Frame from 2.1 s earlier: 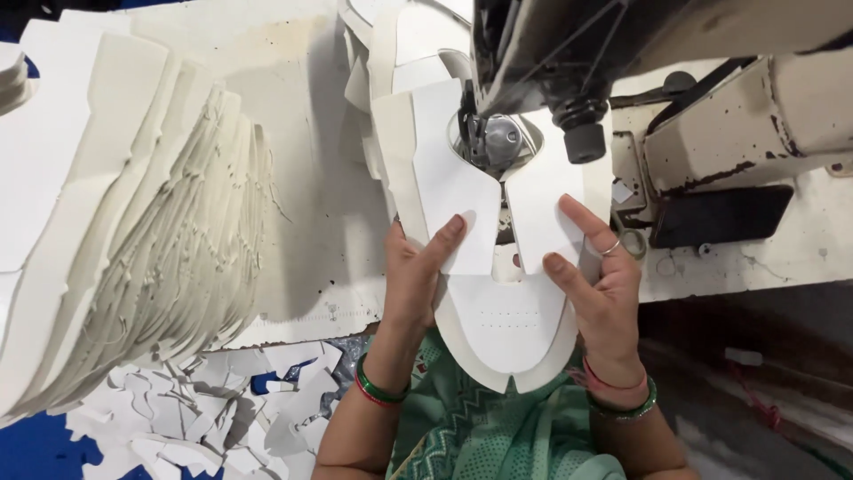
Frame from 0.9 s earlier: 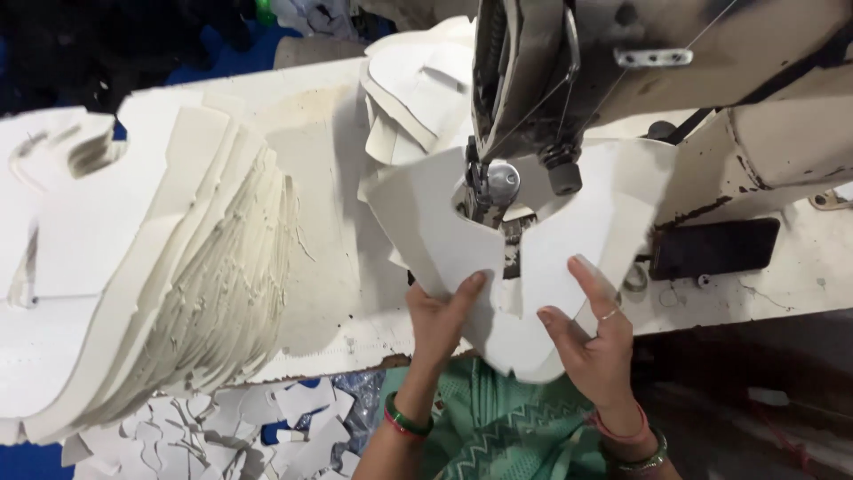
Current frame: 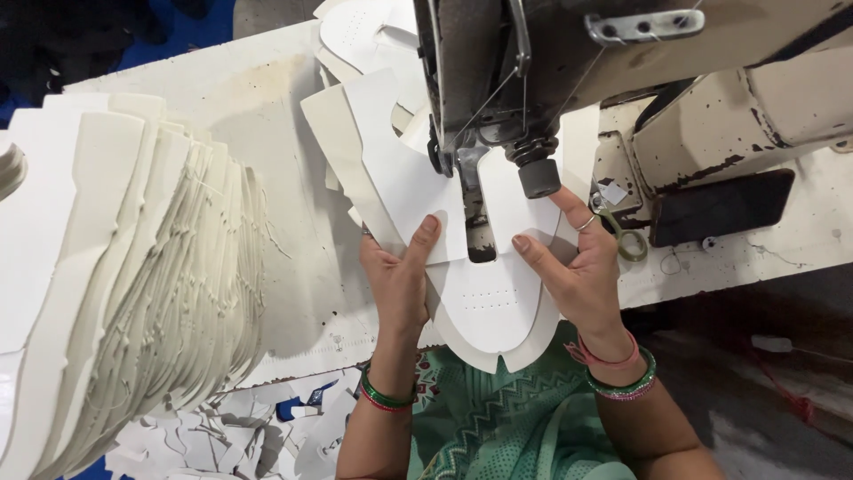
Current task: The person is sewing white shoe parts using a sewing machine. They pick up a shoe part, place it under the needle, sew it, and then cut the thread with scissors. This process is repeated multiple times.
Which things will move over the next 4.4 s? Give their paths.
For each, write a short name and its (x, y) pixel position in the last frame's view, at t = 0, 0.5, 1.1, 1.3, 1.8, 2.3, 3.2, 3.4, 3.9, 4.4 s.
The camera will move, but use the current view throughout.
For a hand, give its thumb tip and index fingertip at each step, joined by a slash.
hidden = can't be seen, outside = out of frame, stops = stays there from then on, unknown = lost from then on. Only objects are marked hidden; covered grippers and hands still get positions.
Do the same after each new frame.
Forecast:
white shoe upper: (480, 233) (478, 226) (474, 216) (470, 200) (458, 185) (437, 179) (429, 183) (424, 182) (455, 178) (455, 178)
scissors with yellowish handles: (613, 227) (613, 227) (613, 227) (613, 227) (603, 211) (594, 216) (576, 226) (548, 212) (620, 222) (605, 225)
white shoe upper: (380, 47) (380, 47) (380, 47) (380, 47) (382, 37) (370, 19) hidden hidden (394, 38) (394, 38)
left hand: (430, 223)/(397, 202) (435, 219)/(396, 195) (437, 211)/(405, 200) (409, 207)/(400, 215) (397, 168)/(398, 173) (385, 95)/(378, 79) (358, 47)/(383, 36) (347, 42)/(372, 37) (351, 170)/(343, 163) (483, 313)/(489, 294)
right hand: (519, 238)/(535, 188) (519, 243)/(527, 213) (520, 232)/(531, 194) (536, 228)/(547, 185) (590, 255)/(609, 230) (605, 246)/(621, 213) (617, 251)/(556, 236) (561, 207)/(528, 221) (612, 249)/(629, 227) (530, 289)/(534, 273)

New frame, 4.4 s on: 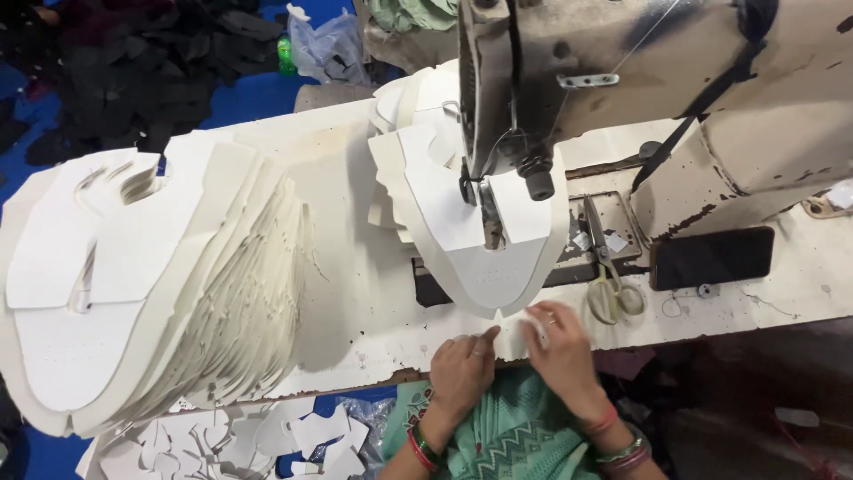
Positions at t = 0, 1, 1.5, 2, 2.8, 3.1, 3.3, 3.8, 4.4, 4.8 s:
white shoe upper: (473, 224) (473, 224) (458, 239) (458, 238) (449, 230) (445, 219) (445, 219) (451, 219) (464, 247) (469, 240)
left hand: (487, 344)/(493, 324) (438, 289)/(411, 253) (464, 252)/(452, 228) (464, 245)/(448, 223) (463, 232)/(446, 210) (461, 224)/(445, 203) (454, 219)/(443, 197) (453, 208)/(444, 183) (452, 187)/(463, 182) (434, 166)/(437, 164)
right hand: (530, 321)/(533, 306) (522, 299)/(520, 276) (493, 277)/(476, 238) (493, 275)/(479, 230) (498, 274)/(478, 223) (501, 264)/(477, 225) (502, 259)/(477, 222) (504, 239)/(482, 214) (521, 245)/(507, 221) (525, 228)/(499, 211)

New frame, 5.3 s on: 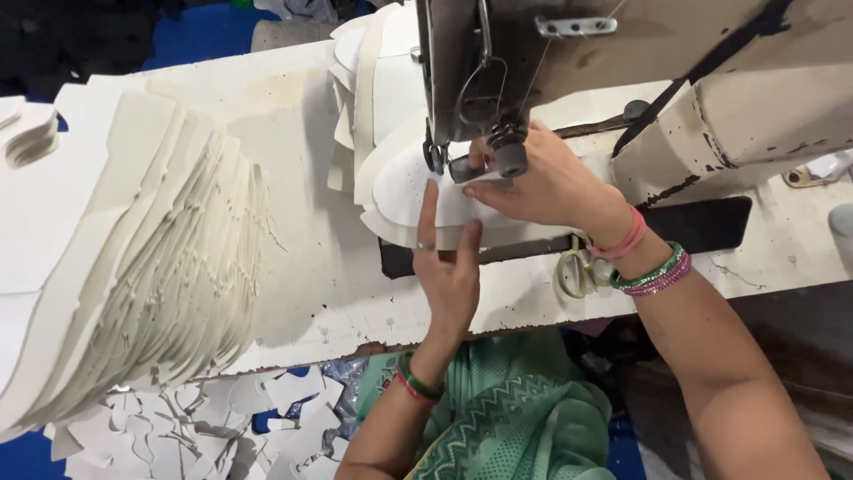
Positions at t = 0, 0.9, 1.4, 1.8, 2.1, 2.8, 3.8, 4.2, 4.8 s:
white shoe upper: (460, 200) (468, 202) (462, 209) (425, 196) (417, 198) (445, 189) (448, 180) (442, 166) (388, 137)
left hand: (474, 228)/(429, 185) (454, 214)/(422, 147) (430, 200)/(427, 126) (419, 182)/(422, 108) (435, 218)/(430, 180) (436, 210)/(434, 173) (437, 208)/(429, 148) (432, 196)/(427, 132) (413, 159)/(402, 93)
right hand: (473, 193)/(484, 169) (505, 191)/(460, 169) (473, 201)/(452, 167) (459, 204)/(455, 173) (459, 211)/(457, 177) (468, 225)/(462, 216) (460, 211)/(470, 194) (454, 198)/(477, 172) (470, 275)/(465, 271)

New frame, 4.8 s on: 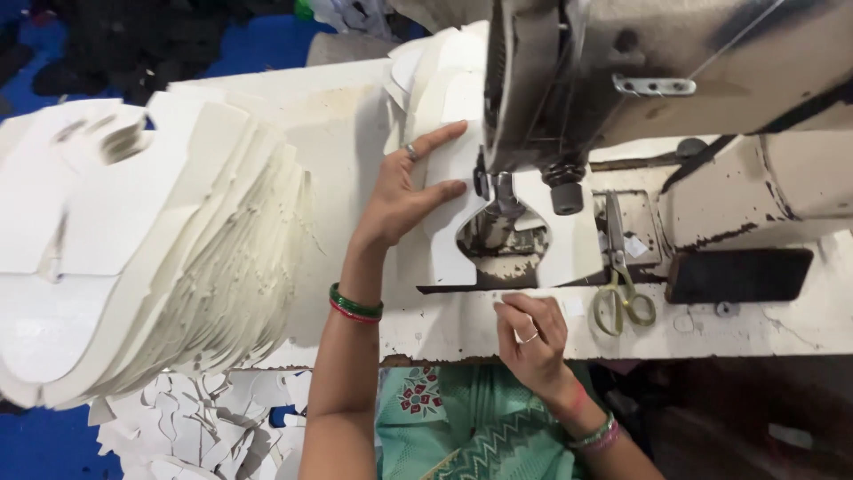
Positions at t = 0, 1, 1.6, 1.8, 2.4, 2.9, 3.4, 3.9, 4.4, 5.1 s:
white shoe upper: (460, 173) (467, 215) (467, 215) (467, 215) (467, 215) (467, 215) (467, 215) (467, 215) (467, 215) (446, 81)
white shoe upper: (80, 240) (35, 224) (340, 282) (511, 392) (538, 341) (596, 339) (523, 286) (504, 250) (504, 244) (483, 228)
left hand: (464, 188)/(461, 126) (43, 242)/outside (340, 454)/(316, 421) (438, 426)/(432, 394) (504, 369)/(504, 351) (545, 373)/(551, 354) (486, 271)/(473, 253) (471, 226)/(445, 212) (478, 219)/(454, 206) (407, 193)/(393, 185)
right hand: (504, 306)/(500, 302) (496, 323)/(493, 314) (477, 396)/(460, 350) outside/(520, 396) (593, 386)/(596, 353) (609, 387)/(628, 357) (562, 309)/(617, 265) (545, 256)/(595, 208) (546, 252)/(563, 231) (622, 307)/(641, 286)

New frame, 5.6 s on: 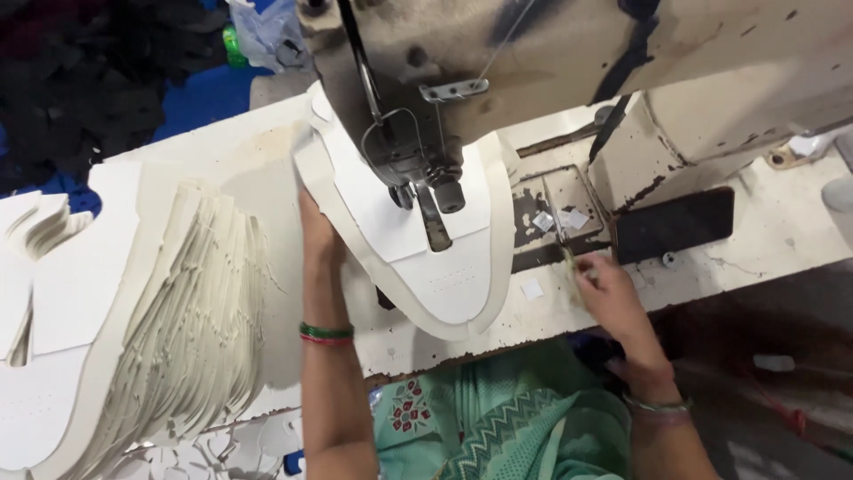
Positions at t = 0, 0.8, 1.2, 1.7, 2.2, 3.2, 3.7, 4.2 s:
white shoe upper: (416, 224) (399, 233) (414, 225) (418, 221) (408, 231) (394, 211) (401, 211) (412, 229)
scissors with yellowish handles: (566, 251) (480, 247) (570, 240) (531, 232) stops
left hand: (340, 184)/(340, 171) (309, 96)/(310, 83) (305, 204)/(272, 187) (395, 258)/(376, 222) (401, 250)/(382, 223) (387, 222)/(368, 193) (378, 206)/(366, 174) (378, 186)/(383, 165)
right hand: (577, 277)/(581, 264) (485, 256)/(480, 260) (564, 265)/(579, 249) (483, 277)/(484, 249) (431, 287)/(406, 249) (417, 258)/(403, 222) (423, 244)/(410, 214) (420, 245)/(410, 214)

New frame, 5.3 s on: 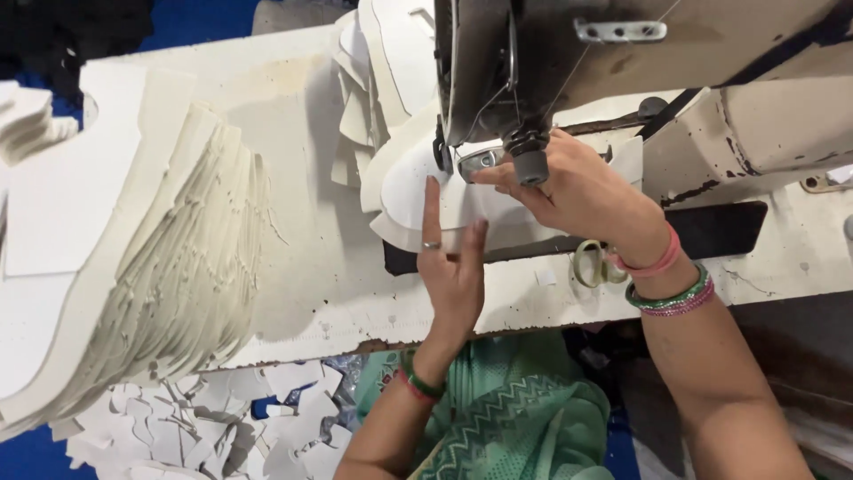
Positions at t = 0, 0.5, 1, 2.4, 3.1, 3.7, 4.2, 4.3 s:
white shoe upper: (467, 200) (479, 204) (477, 213) (474, 224) (488, 204) (483, 224) (464, 229) (462, 226)
left hand: (484, 226)/(434, 186) (468, 213)/(431, 162) (455, 253)/(415, 216) (448, 235)/(377, 208) (481, 221)/(434, 175) (447, 208)/(434, 128) (444, 222)/(438, 177) (449, 238)/(444, 197)
right hand: (499, 191)/(476, 179) (505, 201)/(474, 181) (500, 209)/(478, 188) (498, 221)/(462, 192) (521, 194)/(473, 174) (489, 222)/(462, 171) (470, 227)/(474, 176) (473, 230)/(474, 181)

